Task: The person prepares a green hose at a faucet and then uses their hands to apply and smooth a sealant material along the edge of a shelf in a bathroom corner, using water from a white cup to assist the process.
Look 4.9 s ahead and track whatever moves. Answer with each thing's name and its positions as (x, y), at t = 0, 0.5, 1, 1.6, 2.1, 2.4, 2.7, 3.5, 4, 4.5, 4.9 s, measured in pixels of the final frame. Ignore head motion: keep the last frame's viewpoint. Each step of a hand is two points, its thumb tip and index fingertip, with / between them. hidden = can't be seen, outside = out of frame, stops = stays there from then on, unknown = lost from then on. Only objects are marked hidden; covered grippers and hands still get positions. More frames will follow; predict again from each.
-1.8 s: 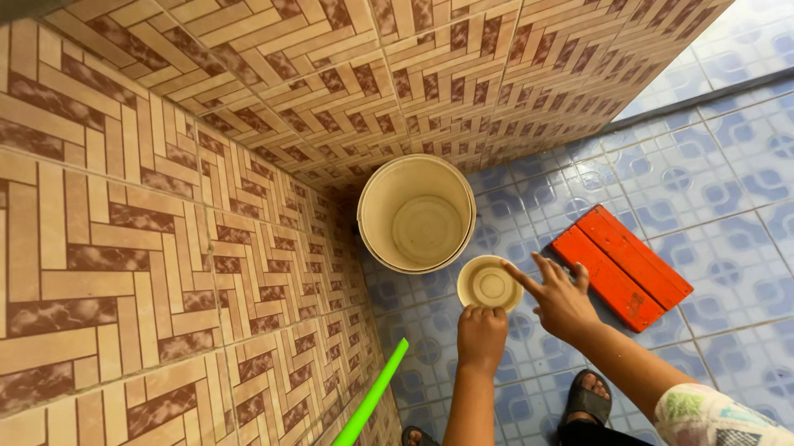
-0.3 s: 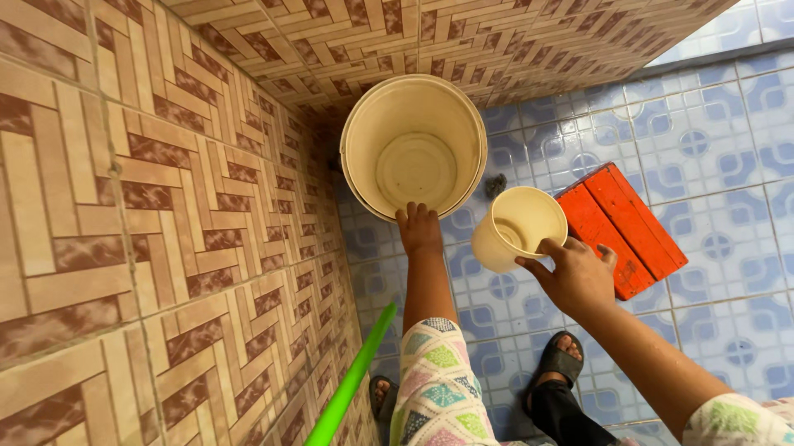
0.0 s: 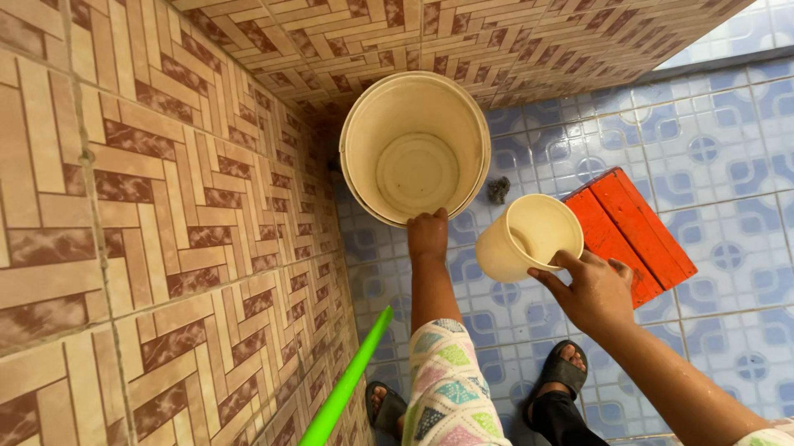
large cream plastic bucket: (416, 150) (421, 209) (441, 225) (469, 226) (480, 247) (483, 232) (479, 215) (529, 314) stops
white plastic cup: (530, 238) (496, 224) (448, 231) (455, 233) (497, 247) (488, 214) (504, 197) (747, 217) hidden hidden hidden
left hand: (436, 222)/(437, 221) (463, 276)/(462, 281) (414, 283)/(384, 274) (425, 279)/(407, 246) (446, 283)/(437, 243) (426, 270)/(408, 236) (437, 268)/(406, 242) (541, 163)/(510, 139) unknown
right hand: (533, 276)/(554, 272) (502, 260)/(517, 251) (458, 249)/(473, 255) (482, 226)/(464, 250) (496, 227)/(495, 233) (483, 231)/(500, 229) (507, 229)/(529, 221) (768, 277)/outside unknown

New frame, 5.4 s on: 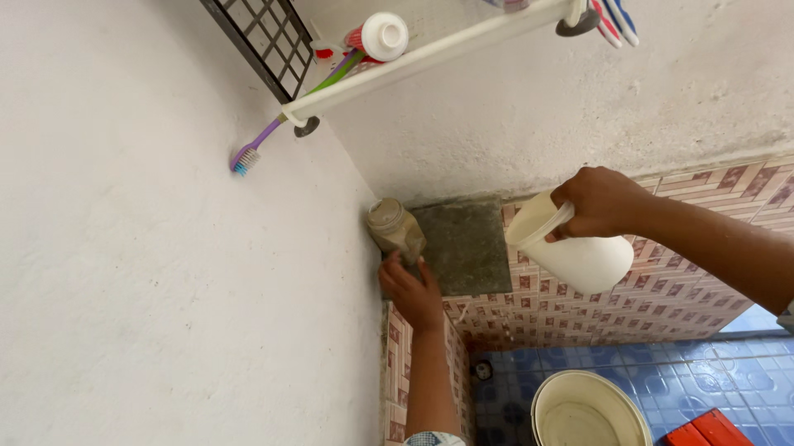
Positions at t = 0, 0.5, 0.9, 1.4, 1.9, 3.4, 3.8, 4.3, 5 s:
white plastic cup: (571, 245) (568, 240) (585, 258) (528, 277) (525, 294) (471, 291) (431, 308) (423, 323) (414, 293)
brownish lidded jar: (396, 230) (434, 212) (483, 199) stops
left hand: (421, 259)/(397, 254) (465, 220)/(413, 220) (504, 229)/(462, 211) (450, 243)/(417, 230) (455, 222)/(413, 214) (459, 300)/(445, 277) (465, 303)/(396, 278) (454, 330)/(377, 294) (442, 295)/(363, 267)
right hand: (551, 239)/(562, 214) (555, 239)/(570, 218) (562, 256)/(572, 231) (500, 265)/(516, 242) (506, 286)/(523, 259) (469, 290)/(483, 255) (455, 276)/(446, 260) (426, 278)/(418, 246) (444, 277)/(436, 263)

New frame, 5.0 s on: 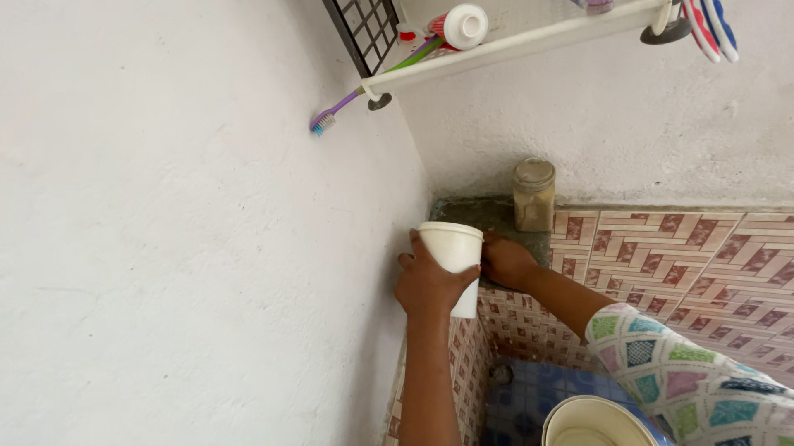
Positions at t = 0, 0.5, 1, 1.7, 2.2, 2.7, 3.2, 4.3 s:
white plastic cup: (452, 266) (484, 256) (512, 259) (543, 252) (558, 241) (631, 217) (567, 196) (598, 201)
brownish lidded jar: (533, 196) (533, 196) (533, 196) (533, 196) (533, 196) (537, 181) (451, 204) (482, 201)
left hand: (478, 273)/(407, 232) (483, 251)/(430, 248) (493, 264)/(476, 245) (500, 233)/(469, 208) (524, 249)/(505, 214) (563, 200)/(516, 176) (462, 216)/(431, 197) (499, 243)/(459, 229)
right hand: (481, 261)/(475, 247) (493, 300)/(507, 226) (519, 302)/(519, 216) (538, 286)/(560, 207) (551, 274)/(580, 196) (628, 255)/(663, 170) (571, 234)/(580, 158) (597, 233)/(618, 160)

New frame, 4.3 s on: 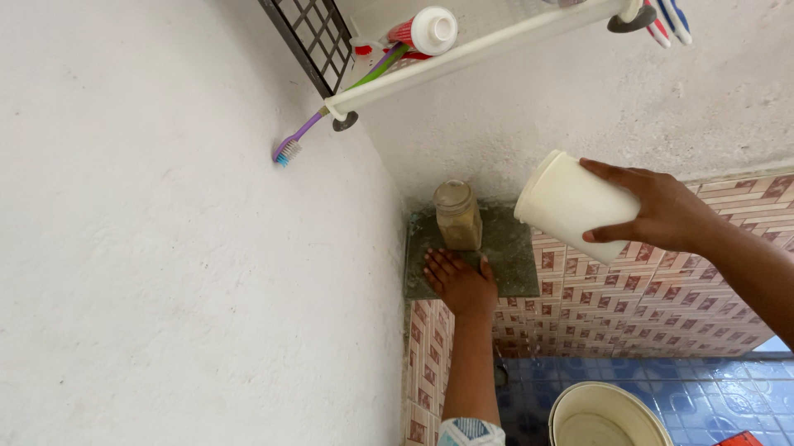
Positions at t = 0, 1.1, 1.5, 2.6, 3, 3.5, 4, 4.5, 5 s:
white plastic cup: (577, 206) (509, 214) (546, 189) (570, 228) (567, 235) (551, 234) (550, 232) (520, 226) (504, 218)
brownish lidded jar: (458, 216) (411, 242) (399, 241) (440, 241) (447, 235) (442, 231) (414, 223) (417, 218) (420, 218)
left hand: (482, 256)/(439, 248) (449, 258)/(406, 256) (435, 257)/(394, 252) (461, 264)/(407, 264) (507, 263)/(485, 248) (466, 243)/(426, 234) (442, 235)/(397, 229) (441, 234)/(393, 233) (434, 244)/(399, 231)
right hand: (582, 240)/(589, 162) (524, 257)/(498, 187) (557, 213)/(572, 149) (578, 243)/(601, 210) (566, 269)/(610, 218) (550, 270)/(598, 221) (535, 279)/(588, 204) (517, 277)/(551, 213) (500, 262)/(535, 208)

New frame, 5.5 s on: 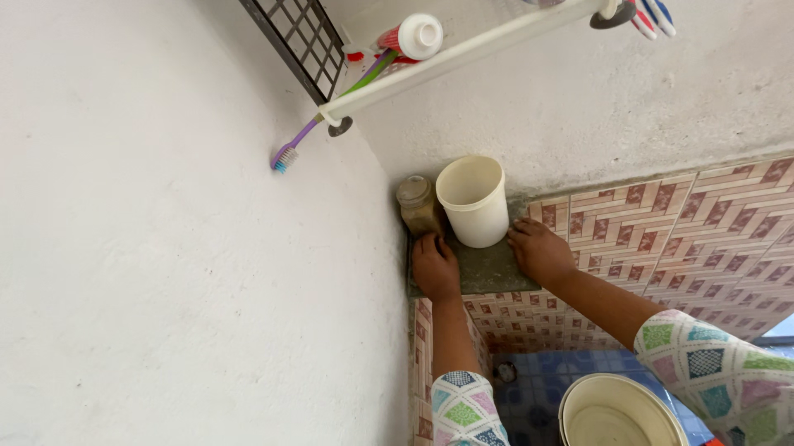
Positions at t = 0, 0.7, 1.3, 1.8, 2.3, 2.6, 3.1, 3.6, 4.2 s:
white plastic cup: (473, 201) (473, 201) (473, 201) (475, 200) (438, 250) (435, 254) (443, 249) (453, 245) (586, 178)
left hand: (440, 240)/(434, 234) (447, 241)/(445, 234) (574, 281)/(549, 250) (501, 218)/(467, 193) (460, 261)/(438, 260) (457, 271)/(440, 275) (461, 262)/(442, 268) (470, 256)/(448, 258) (507, 235)/(489, 230)
right hand: (512, 242)/(510, 229) (517, 256)/(504, 238) (558, 253)/(561, 242) (508, 299)/(490, 281) (502, 258)/(497, 229) (475, 262)/(466, 230) (476, 247)/(462, 224) (524, 231)/(521, 205) (603, 226)/(620, 143)

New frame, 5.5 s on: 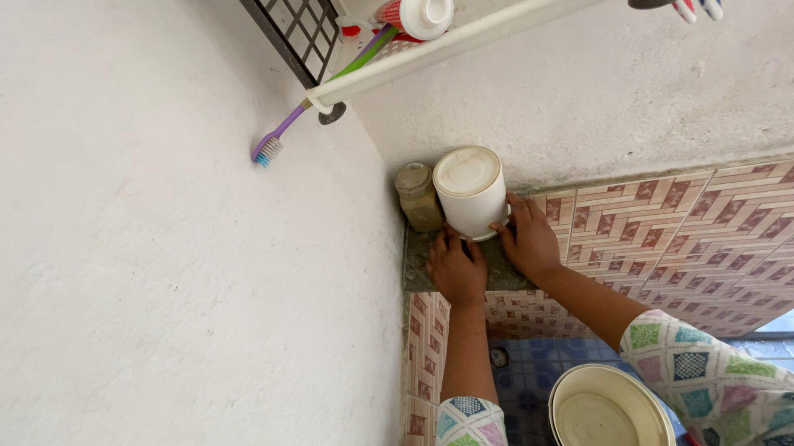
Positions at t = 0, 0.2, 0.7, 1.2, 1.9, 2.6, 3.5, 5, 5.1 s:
left hand: (471, 240)/(448, 224) (483, 239)/(445, 224) (470, 249)/(423, 243) (563, 295)/(543, 257) (502, 262)/(468, 245) (500, 257)/(472, 236) (502, 262)/(465, 240) outside outside
right hand: (491, 225)/(508, 193) (493, 227)/(511, 195) (505, 245)/(527, 211) (553, 252)/(549, 228) (567, 290)/(540, 253) (619, 235)/(613, 195) (672, 226)/(666, 190) outside outside

